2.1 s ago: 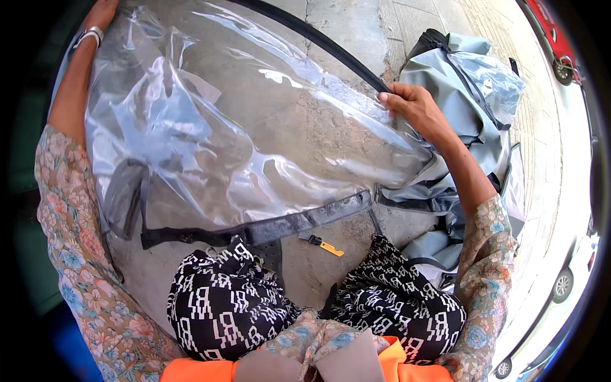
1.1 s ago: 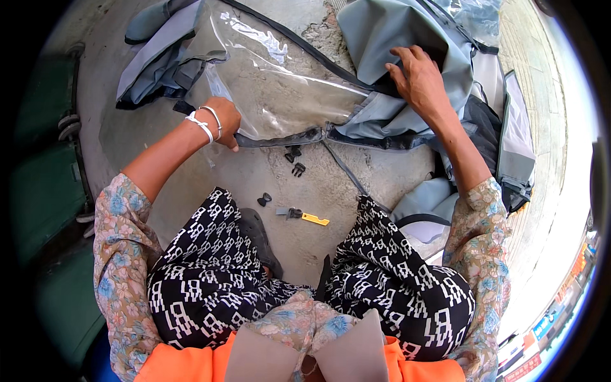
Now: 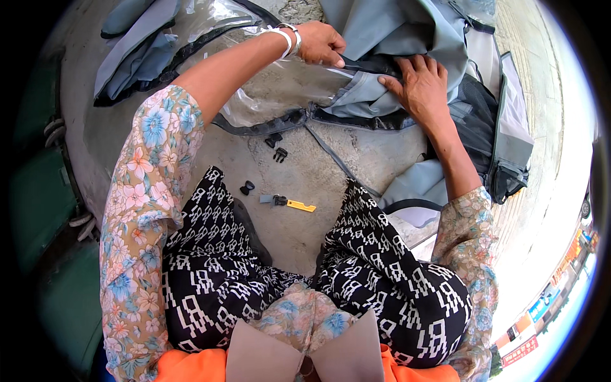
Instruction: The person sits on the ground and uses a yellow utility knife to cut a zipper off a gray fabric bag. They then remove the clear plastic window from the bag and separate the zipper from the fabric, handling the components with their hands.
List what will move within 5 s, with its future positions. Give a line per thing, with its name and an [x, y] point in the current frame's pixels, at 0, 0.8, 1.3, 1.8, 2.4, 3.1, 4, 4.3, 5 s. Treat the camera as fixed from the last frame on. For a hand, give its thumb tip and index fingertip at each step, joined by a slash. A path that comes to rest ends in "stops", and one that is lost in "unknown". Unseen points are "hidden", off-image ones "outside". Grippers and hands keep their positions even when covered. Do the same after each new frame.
yellow utility knife: [298, 205] [298, 205] [298, 205] [298, 205] [310, 195] [395, 74] [373, 63] [376, 66] [381, 68]
clear plastic window with black trim: [267, 86] [272, 84] [280, 80] [255, 85] [269, 82] [278, 77] [276, 83] stops
gray fabric bag: [401, 43] [421, 53] [422, 64] [405, 71] [416, 61] [429, 55] [427, 59] stops
left hand: [342, 64]/[326, 58] [348, 62]/[338, 50] [366, 20]/[352, 11] [359, 17]/[347, 10] [336, 30]/[333, 22] [349, 39]/[340, 29] [344, 59]/[339, 52] [343, 58]/[338, 51] [338, 56]/[331, 49]
right hand: [386, 75]/[402, 60] [352, 97]/[360, 70] [363, 105]/[360, 94] [300, 192]/[304, 185] [313, 204]/[321, 191] [394, 78]/[398, 75] [377, 65]/[370, 76] [381, 66]/[374, 78] [387, 66]/[379, 78]

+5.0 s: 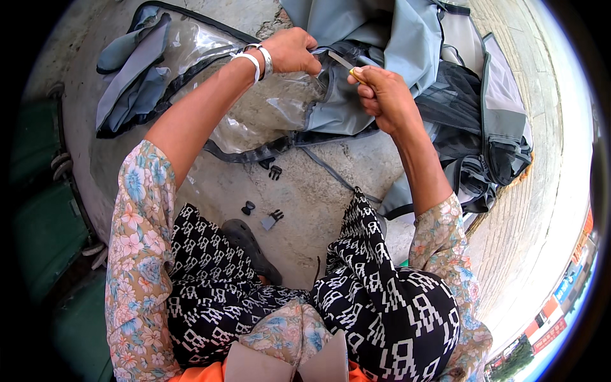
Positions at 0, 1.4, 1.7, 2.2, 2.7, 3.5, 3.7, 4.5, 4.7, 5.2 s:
yellow utility knife: [352, 72] [348, 81] [348, 83] [368, 91] [355, 83] [363, 84] [360, 73] [348, 63] [343, 64] [334, 97]
clear plastic window with black trim: [260, 107] [257, 109] [258, 110] [258, 110] [257, 112] [260, 113] [261, 114] [267, 116] stops
left hand: [311, 69]/[305, 63] [313, 69]/[307, 68] [316, 71]/[311, 68] [312, 74]/[309, 71] [313, 78]/[309, 75] [326, 52]/[319, 61] [326, 52]/[320, 61] [325, 56]/[320, 60] [328, 59]/[321, 57] [322, 59]/[310, 56]
right hand: [358, 68]/[352, 81] [353, 78]/[346, 89] [354, 79]/[349, 92] [375, 90]/[367, 100] [361, 80]/[354, 93] [362, 87]/[361, 101] [359, 76]/[360, 92] [353, 69]/[358, 77] [345, 71]/[350, 79] [342, 97]/[344, 106]

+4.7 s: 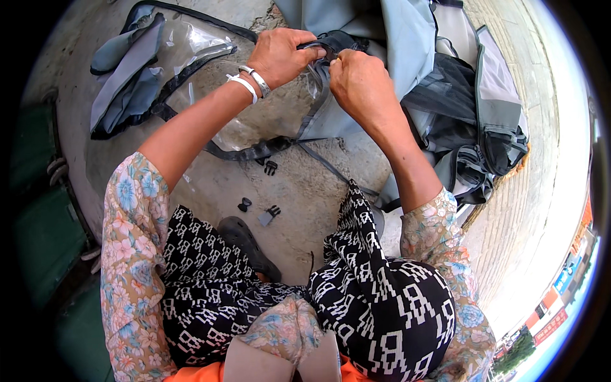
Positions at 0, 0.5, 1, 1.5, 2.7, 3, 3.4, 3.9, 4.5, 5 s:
yellow utility knife: [335, 55] [327, 89] [325, 136] [342, 62] [353, 77] [348, 74] [335, 73] [321, 108] [323, 99] [320, 111]
clear plastic window with black trim: [263, 113] [259, 113] [251, 104] [259, 104] [259, 112] [260, 112] [266, 114] [258, 119] [253, 119] [252, 122]
left hand: [321, 51]/[313, 50] [314, 52]/[302, 49] [313, 63]/[304, 64] [319, 55]/[321, 60] [325, 75]/[324, 68] [326, 73]/[324, 68] [320, 74]/[311, 70] [306, 87]/[299, 82] [302, 87]/[302, 84] [307, 90]/[305, 88]
right hand: [337, 62]/[343, 71] [335, 89]/[337, 98] [331, 139]/[336, 138] [334, 66]/[340, 52] [359, 82]/[366, 94] [352, 80]/[361, 90] [334, 84]/[344, 89] [327, 116]/[336, 125] [331, 105]/[339, 114] [324, 115]/[331, 124]

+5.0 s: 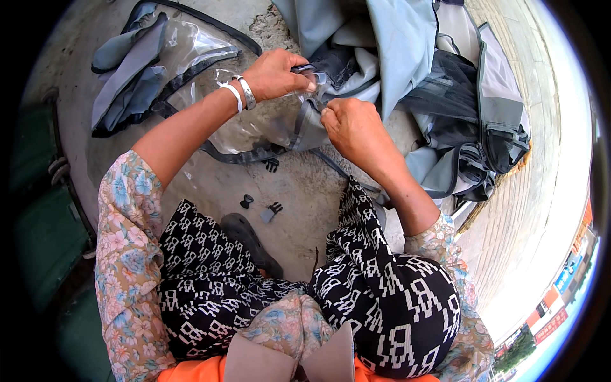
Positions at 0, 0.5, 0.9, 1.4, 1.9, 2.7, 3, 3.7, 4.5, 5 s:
yellow utility knife: [322, 109] [322, 109] [310, 190] [315, 179] stops
clear plastic window with black trim: [254, 119] [252, 122] [253, 107] [226, 87] [227, 82] [230, 81] [230, 81] [246, 120] [238, 95] [234, 83]
gray fabric bag: [391, 53] [389, 52] [393, 49] [392, 46] [389, 40] [391, 47] [392, 49] [391, 55] stops
left hand: [309, 88]/[306, 85] [310, 87]/[306, 85] [309, 70]/[310, 64] [306, 86]/[318, 74] [306, 75]/[309, 67] [325, 99]/[326, 93] [324, 103]/[332, 94] [312, 110]/[312, 97] [339, 117]/[342, 106] [331, 123]/[331, 121]
right hand: [326, 113]/[333, 122] [330, 107]/[331, 124] [318, 188]/[319, 182] [343, 100]/[337, 91] [337, 88]/[324, 78] [353, 112]/[352, 106] [357, 118]/[358, 113] [373, 126]/[370, 118] [374, 137]/[375, 131] [359, 127]/[355, 101]

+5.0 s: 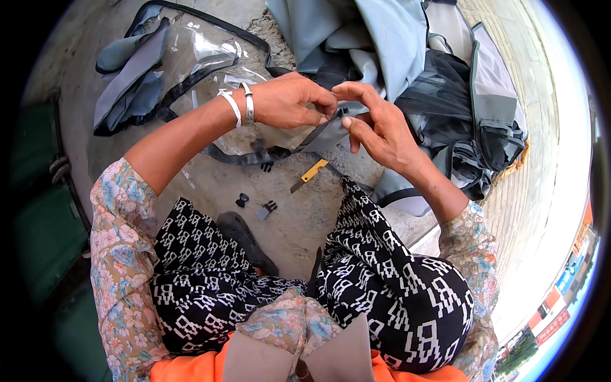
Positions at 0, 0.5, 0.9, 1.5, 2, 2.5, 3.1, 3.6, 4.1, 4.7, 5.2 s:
clear plastic window with black trim: [229, 81] [225, 68] [229, 84] [220, 101] [224, 116] [213, 96] [201, 109] [221, 96] [240, 124] [221, 90] [237, 105]
gray fabric bag: [380, 53] [378, 47] [372, 51] [362, 50] [366, 52] [360, 56] [359, 57] [362, 52] [355, 46] [347, 48] [351, 43]
left hand: [322, 120]/[322, 118] [291, 143]/[298, 134] [287, 164]/[291, 156] [291, 172]/[269, 165] [276, 214]/[253, 199] [286, 159]/[292, 151] [305, 175]/[286, 164] [249, 169]/[222, 161] [287, 87]/[288, 77] [314, 178]/[290, 137] [231, 85]/[214, 94]
right hand: [349, 122]/[345, 97] [334, 148]/[349, 133] [327, 172]/[333, 152] [318, 183]/[336, 164] [342, 211]/[370, 197] [331, 170]/[326, 157] [328, 183]/[351, 166] [378, 185]/[384, 172] [326, 147]/[320, 113] [334, 159]/[353, 145] [381, 127]/[387, 105]

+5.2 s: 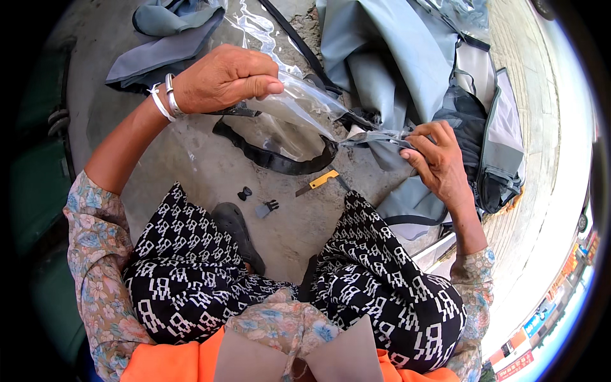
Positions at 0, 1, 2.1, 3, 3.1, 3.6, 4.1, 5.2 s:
clear plastic window with black trim: [277, 105] [279, 129] [267, 109] [282, 121] [287, 123] [269, 66] [273, 69] [272, 74]
gray fabric bag: [396, 72] [412, 77] [403, 69] [403, 57] [404, 56] [405, 61] stops
left hand: [277, 84]/[254, 87] [357, 129]/[368, 115] [302, 53]/[285, 57] [365, 85]/[340, 83] [367, 84]/[347, 82] outside outside [323, 11]/outside
right hand: [403, 156]/[413, 138] [362, 152]/[365, 140] [413, 141]/[423, 125] [357, 146]/[383, 132] [356, 133]/[388, 123] [340, 190]/[355, 186] [356, 196]/[365, 188] [307, 114]/[317, 116]

